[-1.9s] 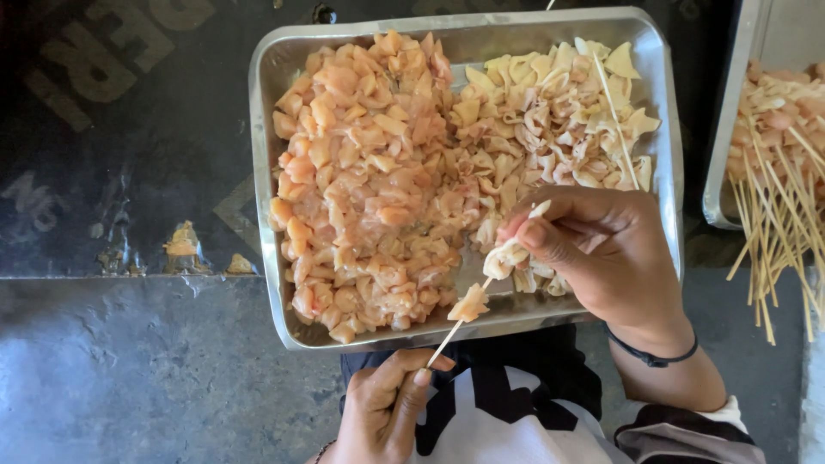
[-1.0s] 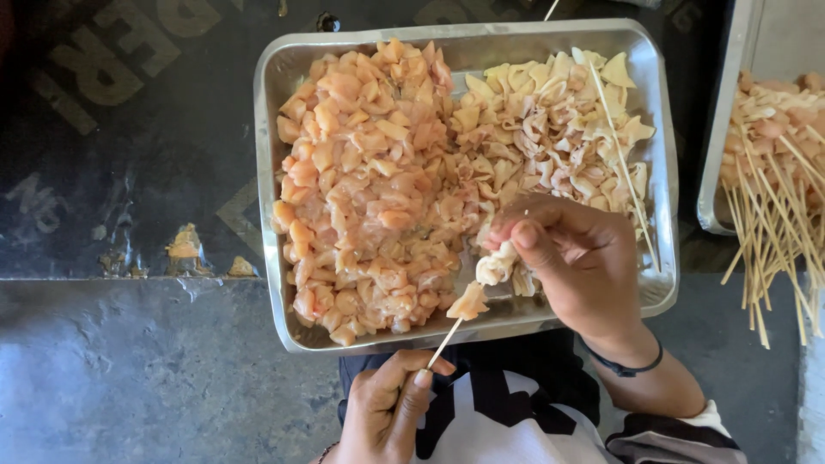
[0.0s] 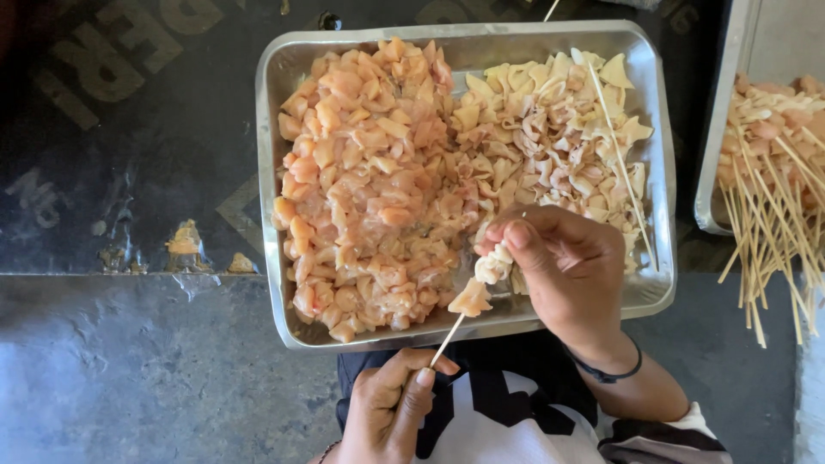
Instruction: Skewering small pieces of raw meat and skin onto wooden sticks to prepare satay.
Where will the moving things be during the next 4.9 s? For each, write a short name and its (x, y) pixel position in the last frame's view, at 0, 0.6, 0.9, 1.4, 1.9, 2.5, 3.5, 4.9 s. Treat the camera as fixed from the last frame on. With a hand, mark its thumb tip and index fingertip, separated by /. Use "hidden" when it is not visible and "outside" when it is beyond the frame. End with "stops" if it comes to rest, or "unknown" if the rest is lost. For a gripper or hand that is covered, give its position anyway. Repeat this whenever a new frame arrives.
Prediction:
wooden satay skewer: (473, 296) (463, 292) (455, 282) (459, 274) (460, 277) (341, 272) (344, 269) (444, 291)
pale piece of skin: (494, 266) (474, 268) (465, 253) (474, 247) (474, 255) (342, 245) (350, 244) (462, 272)
raw meat piece: hidden hidden hidden hidden hidden hidden (429, 190) (505, 214)
left hand: (427, 370)/(447, 369) (425, 366)/(444, 365) (419, 353)/(430, 343) (422, 341)/(424, 329) (423, 342)/(424, 329) (340, 345)/(345, 333) (333, 342)/(339, 331) (391, 352)/(395, 340)
right hand: (514, 241)/(500, 242) (484, 249)/(469, 249) (507, 271)/(487, 237) (468, 250)/(460, 254) (484, 240)/(472, 254) (462, 214)/(456, 197) (429, 206)/(433, 191) (516, 213)/(501, 199)

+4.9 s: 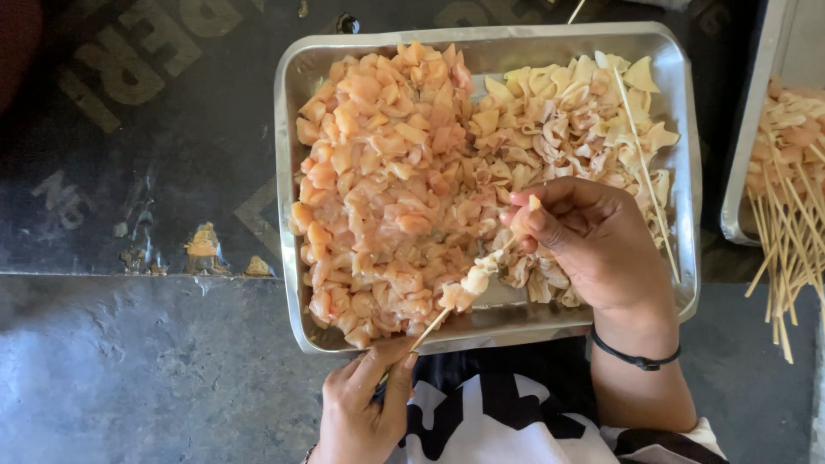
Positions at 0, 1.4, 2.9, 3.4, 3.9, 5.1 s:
raw meat piece: (526, 218) (510, 228) (503, 236) (515, 249) (494, 240) (484, 245)
left hand: (408, 353)/(412, 341) (411, 361)/(415, 337) (407, 363)/(412, 347) (417, 367)/(421, 352) stops
right hand: (538, 217)/(522, 202) (516, 233)/(512, 212) (543, 238)/(516, 225) (537, 257)/(534, 234) (529, 246)/(496, 239) (506, 253)/(492, 243)

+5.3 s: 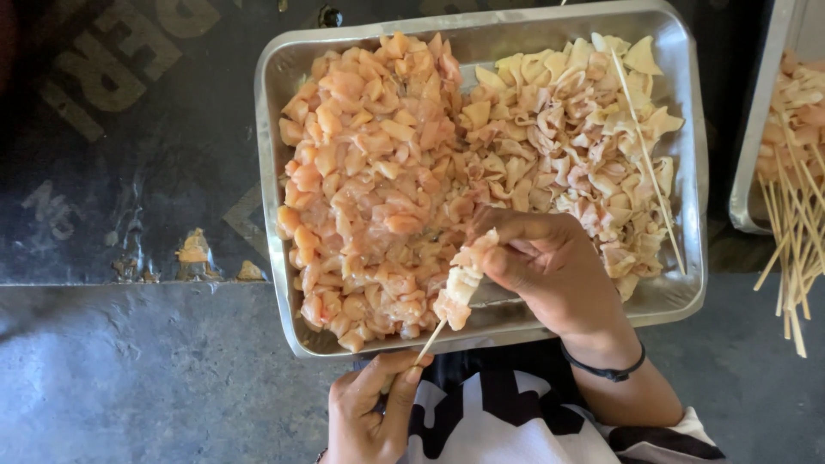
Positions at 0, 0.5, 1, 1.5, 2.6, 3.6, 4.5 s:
wooden satay skewer: (455, 303) (467, 319) (469, 322) (468, 321) (450, 299) (454, 281) (457, 275)
pale piece of skin: (463, 282) (482, 295) (485, 299) (481, 299) (461, 276) (469, 257) (472, 251)
raw meat piece: (476, 251) (508, 263) (522, 267) (511, 273) (486, 242) (491, 232) (495, 225)
left hand: (415, 367)/(421, 358) (415, 375)/(425, 380) (415, 377)/(425, 383) (415, 376)/(425, 383) (411, 365)/(416, 355) (408, 344)/(403, 328) (405, 340)/(401, 321)
right hand: (486, 259)/(473, 246) (534, 244)/(494, 228) (549, 258)/(535, 232) (530, 269)/(530, 247) (522, 256)/(497, 247) (498, 245)/(473, 229) (525, 223)/(495, 255)

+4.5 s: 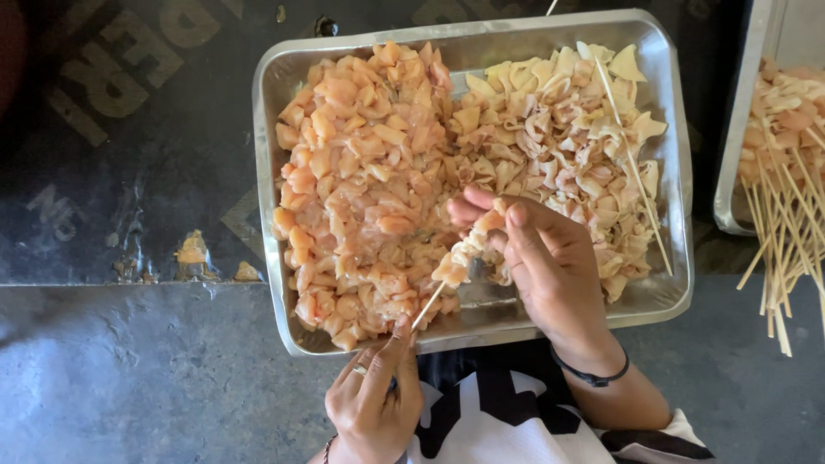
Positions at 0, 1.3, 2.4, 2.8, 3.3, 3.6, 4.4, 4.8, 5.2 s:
wooden satay skewer: (454, 269) (466, 282) (476, 306) (488, 329) (491, 335) (490, 336) (474, 308) (473, 294) (461, 280)
pale piece of skin: (469, 247) (480, 263) (499, 287) (516, 315) (519, 320) (517, 320) (495, 288) (490, 275) (479, 260)
raw meat piece: (490, 220) (498, 236) (524, 257) (549, 286) (555, 299) (553, 297) (521, 257) (518, 246) (502, 232)
left hand: (403, 335)/(400, 316) (408, 354)/(409, 329) (417, 363)/(415, 344) (427, 377)/(429, 359) (430, 378)/(425, 367) (431, 381)/(423, 369) (424, 363)/(415, 347) (419, 352)/(415, 338) (412, 343)/(407, 328)
right hand: (519, 217)/(491, 250) (520, 214)/(515, 202) (545, 255)/(530, 214) (537, 286)/(555, 270) (567, 314)/(548, 285) (569, 298)/(547, 284) (560, 297)/(524, 229) (526, 270)/(512, 242) (547, 248)/(525, 190)

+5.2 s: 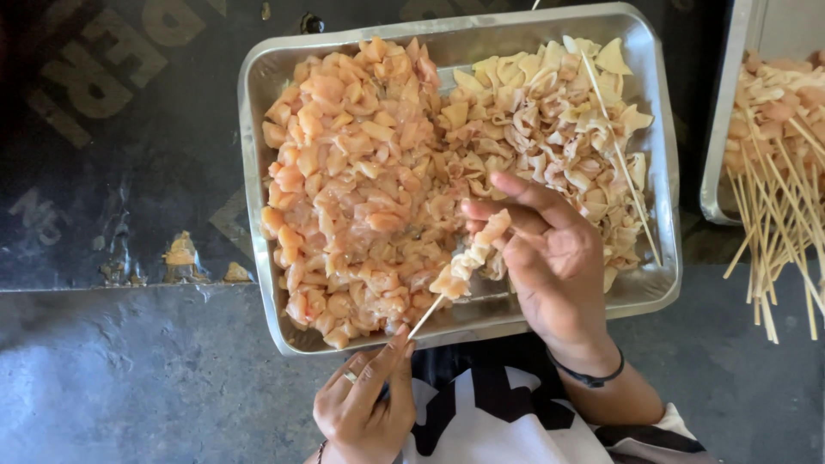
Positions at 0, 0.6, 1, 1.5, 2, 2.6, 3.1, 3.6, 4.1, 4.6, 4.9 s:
wooden satay skewer: (452, 280) (442, 276) (449, 278) (447, 277) (441, 272) (482, 250) outside hidden hidden hidden hidden
pale piece of skin: (469, 259) (458, 255) (465, 257) (462, 256) (461, 246) (504, 219) outside hidden hidden hidden hidden
raw meat piece: (491, 231) (480, 227) (487, 232) (485, 225) (480, 218) (530, 178) outside hidden hidden hidden hidden
left hand: (405, 344)/(399, 329) (385, 337)/(384, 320) (394, 340)/(389, 324) (395, 339)/(390, 323) (395, 335)/(388, 322) (433, 324)/(432, 307) (378, 290)/(325, 237) (400, 284)/(350, 232) (377, 294)/(341, 241) stops
right hand: (533, 245)/(510, 188) (516, 235)/(505, 196) (522, 228)/(510, 196) (471, 260)/(462, 210) (453, 263)/(442, 246) (454, 301)/(443, 278) outside outside outside outside outside

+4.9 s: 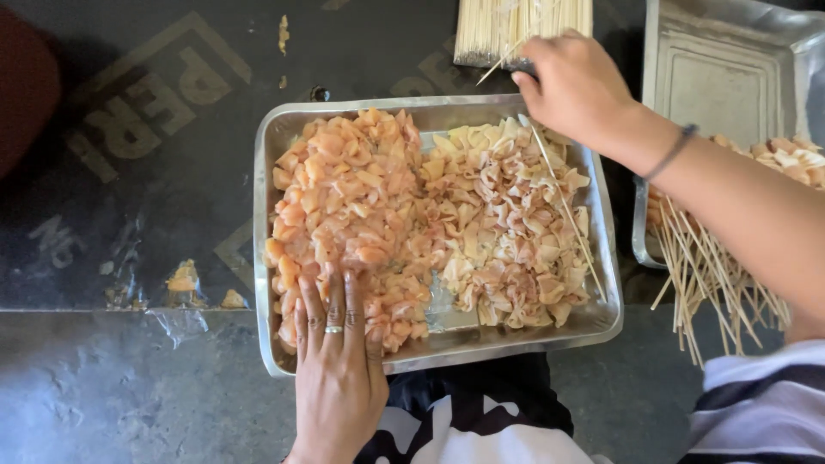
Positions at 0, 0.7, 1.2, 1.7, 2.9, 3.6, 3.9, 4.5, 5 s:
wooden satay skewer: (567, 211) (481, 219) (308, 309) (370, 312) (411, 323) (437, 346) (437, 352) (435, 365) (421, 333)
raw meat piece: hidden hidden hidden hidden (445, 243) (471, 287) (472, 294) (462, 318) (444, 289)
left hand: (372, 330)/(346, 275) (467, 366)/(418, 275) (329, 366)/(358, 360) (371, 368)/(389, 368) (388, 381)/(404, 392) (399, 396)/(408, 397) (401, 398)/(406, 404) (390, 415)/(396, 410) (396, 380)/(404, 392)
right hand: (525, 76)/(527, 68) (485, 189)/(489, 210) (408, 226)/(412, 218) (409, 226)/(407, 216) (465, 256)/(447, 254) (480, 297)/(466, 279) (484, 300)/(465, 282) (490, 319)/(455, 317) (491, 262)/(493, 262)

